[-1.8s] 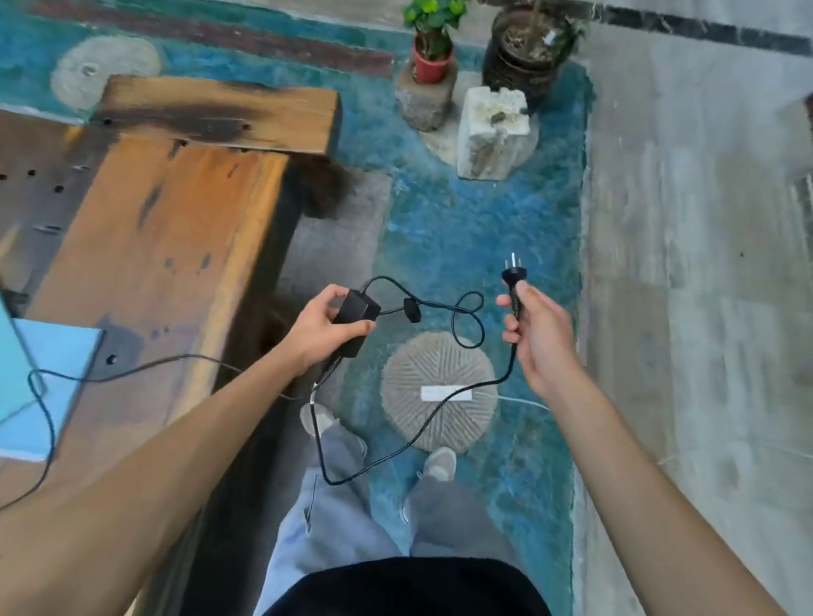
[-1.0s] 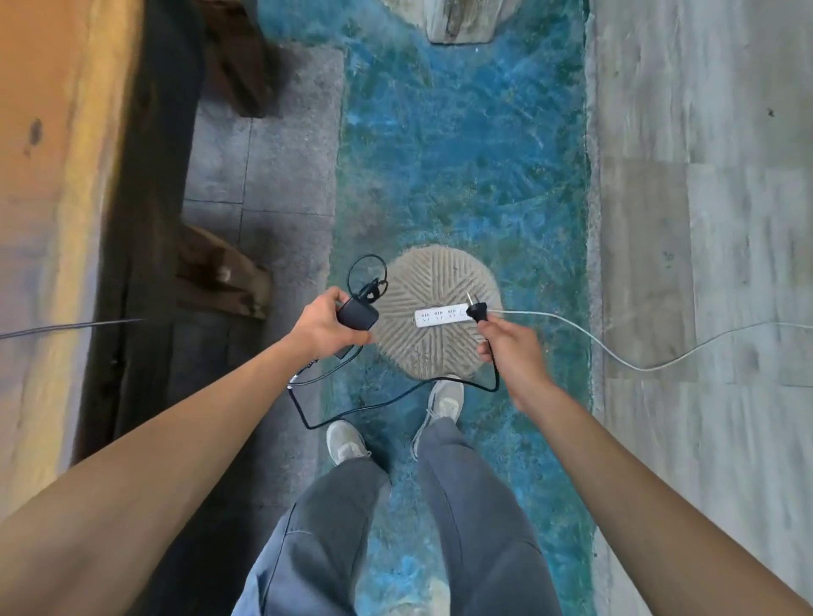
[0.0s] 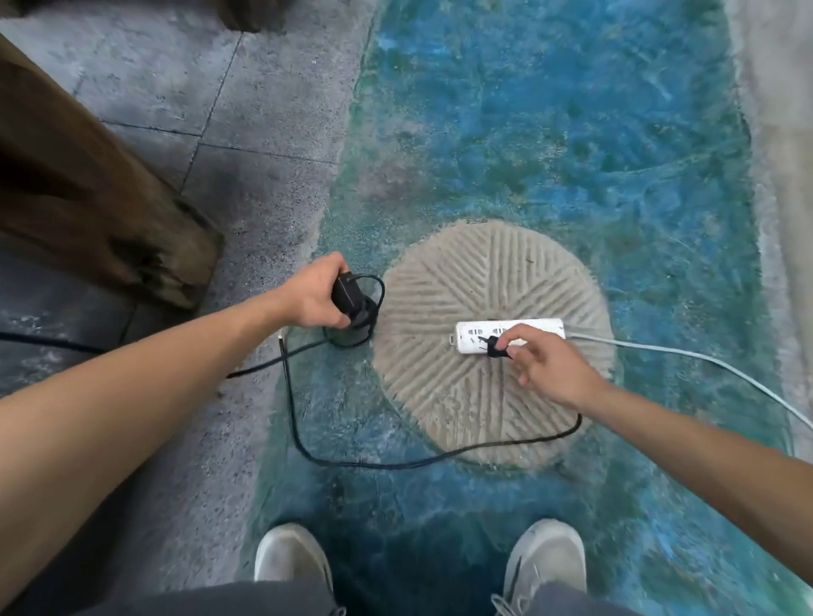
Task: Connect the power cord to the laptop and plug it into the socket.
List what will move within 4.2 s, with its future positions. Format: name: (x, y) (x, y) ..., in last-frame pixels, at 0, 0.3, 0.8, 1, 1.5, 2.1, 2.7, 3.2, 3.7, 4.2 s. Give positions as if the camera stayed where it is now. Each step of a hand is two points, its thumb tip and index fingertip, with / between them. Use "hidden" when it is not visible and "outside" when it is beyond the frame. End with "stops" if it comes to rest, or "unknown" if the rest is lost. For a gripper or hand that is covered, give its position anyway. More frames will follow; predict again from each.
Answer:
black laptop charger with cord: (349, 297) (348, 275) (356, 295) (354, 296) (355, 303) (359, 306) (364, 310) (362, 313) (356, 323) (356, 323)
left hand: (345, 325)/(342, 284) (351, 295)/(349, 270) (334, 297)/(357, 279) (337, 300)/(353, 282) (346, 313)/(360, 289) (352, 317)/(369, 279) (362, 325)/(370, 281) (358, 334)/(370, 283) (352, 261)/(362, 182) unknown
right hand: (516, 350)/(501, 352) (516, 337)/(493, 330) (503, 335)/(492, 317) (500, 338)/(488, 320) (503, 334)/(488, 324) (481, 343)/(470, 322) (485, 345)/(472, 324) (482, 345)/(469, 320) (533, 305)/(518, 254) unknown

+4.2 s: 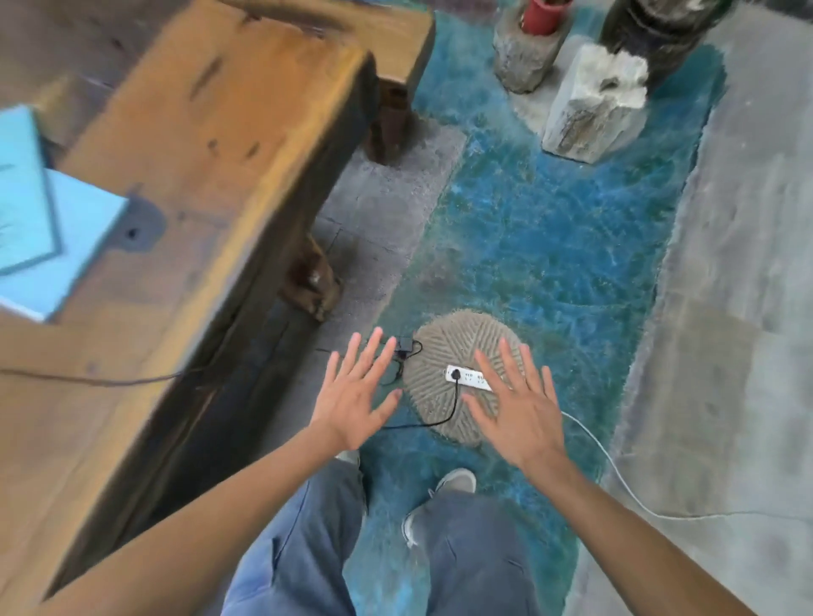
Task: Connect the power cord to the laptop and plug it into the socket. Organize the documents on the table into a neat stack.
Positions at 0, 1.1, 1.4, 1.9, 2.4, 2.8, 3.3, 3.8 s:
left hand: (399, 391)/(391, 339) outside outside outside outside outside outside outside
right hand: (469, 392)/(482, 348) (13, 358)/(9, 284) outside outside outside outside outside outside

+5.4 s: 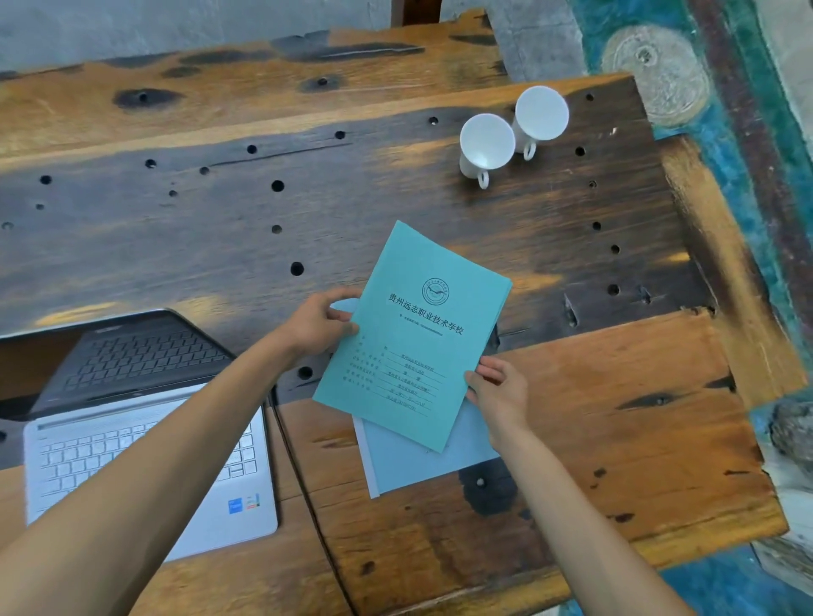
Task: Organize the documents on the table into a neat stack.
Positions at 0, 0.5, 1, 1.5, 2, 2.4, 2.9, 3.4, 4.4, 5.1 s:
teal booklet: (414, 335) (434, 346) (408, 394) (417, 394) (411, 389) (415, 390) (426, 438) (418, 524) (419, 525) (411, 496)
teal booklet: hidden hidden hidden hidden hidden hidden (420, 342) (424, 458) (416, 451) (407, 431)
light blue booklet: (413, 461) (413, 461) (413, 461) hidden hidden hidden (418, 344) (422, 480) (416, 474) (406, 441)
left hand: (355, 327)/(369, 298) (396, 342)/(406, 316) (340, 423)/(346, 376) (360, 443)/(351, 410) (349, 367)/(333, 348) (359, 369)/(360, 343) (358, 465)/(360, 421) (325, 561)/(328, 523) (318, 549)/(311, 501) (322, 522)/(317, 478)
right hand: (469, 374)/(479, 361) (475, 373)/(477, 369) (484, 419)/(478, 391) (483, 388)/(472, 368) (467, 344)/(472, 325) (455, 345)/(467, 328) (496, 389)/(497, 355) (505, 489)/(512, 457) (505, 485)/(510, 452) (493, 475)/(489, 457)

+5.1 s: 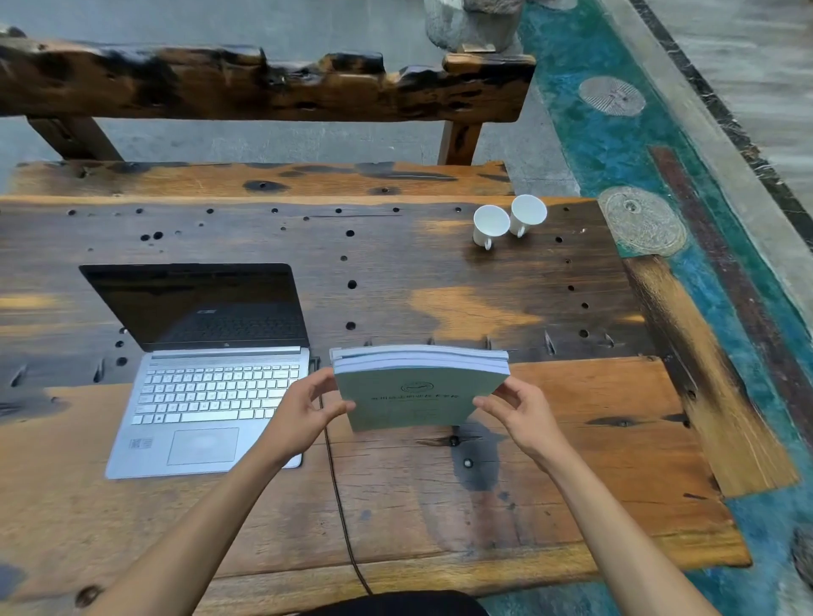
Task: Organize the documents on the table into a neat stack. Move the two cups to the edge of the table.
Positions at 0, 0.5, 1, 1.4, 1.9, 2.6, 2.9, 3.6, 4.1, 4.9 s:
teal booklet: (417, 394) (418, 376) (418, 407) (420, 407) (418, 407) (410, 403) stops
teal booklet: (419, 357) (424, 306) hidden hidden hidden hidden hidden hidden hidden hidden
light blue booklet: (419, 349) (424, 300) hidden hidden hidden hidden hidden hidden hidden hidden
left hand: (354, 405)/(357, 372) (356, 384)/(349, 360) (370, 393)/(363, 383) (373, 393)/(367, 385) (369, 397)/(371, 382) (409, 424)/(401, 376) (389, 481)/(392, 418) outside outside outside
right hand: (474, 401)/(471, 376) (475, 384)/(474, 366) (464, 389)/(467, 381) (463, 390)/(467, 382) (463, 389)/(469, 381) (470, 418)/(504, 388) (464, 507)/(516, 469) outside outside outside

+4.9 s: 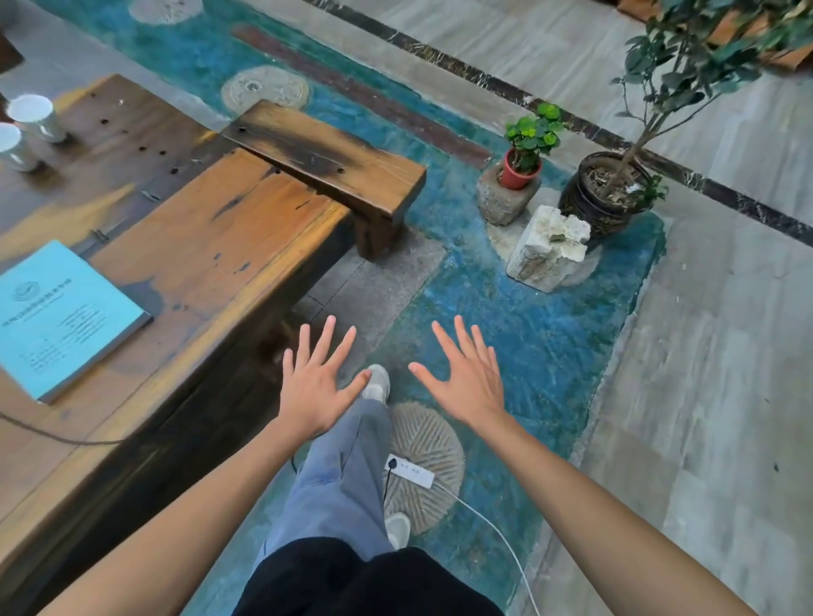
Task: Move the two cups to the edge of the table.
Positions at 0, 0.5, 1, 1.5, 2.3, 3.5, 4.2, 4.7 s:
white cup: (11, 145) (11, 145) (11, 145) (11, 145) (11, 145) (8, 142) (60, 139) (132, 158)
white cup: (36, 116) (36, 116) (36, 116) (36, 116) (36, 116) (46, 111) (107, 96) (189, 115)
left hand: (367, 371)/(351, 328) (328, 234)/(303, 220) (213, 180)/(165, 175) (111, 141)/(52, 135) (19, 156)/(0, 163) (30, 159)/(32, 154) (85, 156)/(90, 153) (152, 171)/(164, 176)
right hand: (413, 364)/(437, 321) (371, 228)/(377, 199) (257, 160)/(249, 136) (143, 111)/(129, 96) (44, 123)/(53, 124) (64, 131)/(60, 135) (127, 111)/(126, 122) (206, 131)/(205, 141)

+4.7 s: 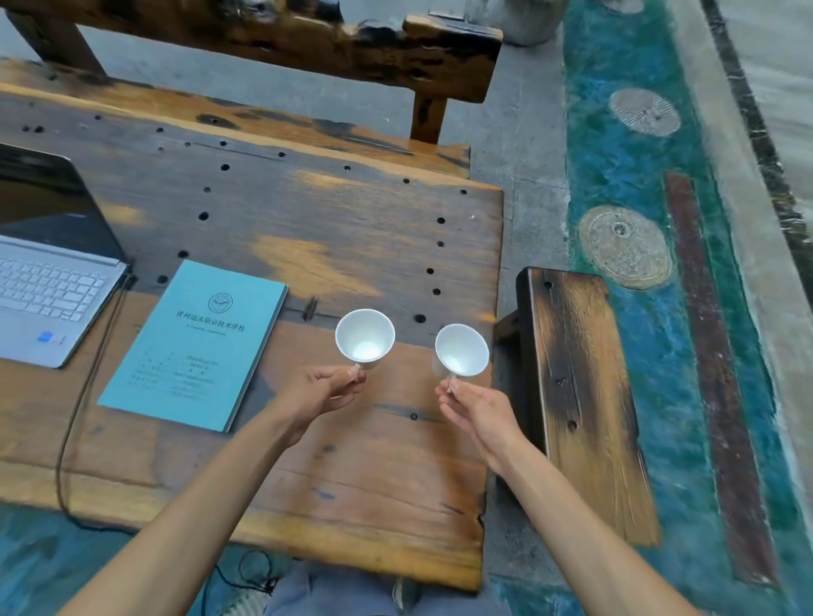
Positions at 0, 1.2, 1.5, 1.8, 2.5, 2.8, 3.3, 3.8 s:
white cup: (365, 337) (384, 533) (394, 532) (396, 527) (395, 533) (397, 528) (391, 523) (387, 524)
white cup: (460, 351) (461, 543) (463, 544) (464, 543) (463, 542) (459, 540) stops
left hand: (356, 371)/(365, 375) (371, 577)/(378, 573) (378, 574)/(386, 570) (387, 574)/(391, 566) (381, 580)/(383, 497) (376, 553)/(392, 495) (373, 549)/(384, 491) (369, 551)/(381, 491)
right hand: (451, 383)/(440, 386) (454, 590)/(445, 583) (452, 588)/(443, 581) (452, 586)/(444, 576) (464, 585)/(476, 506) (461, 576)/(472, 504) stops

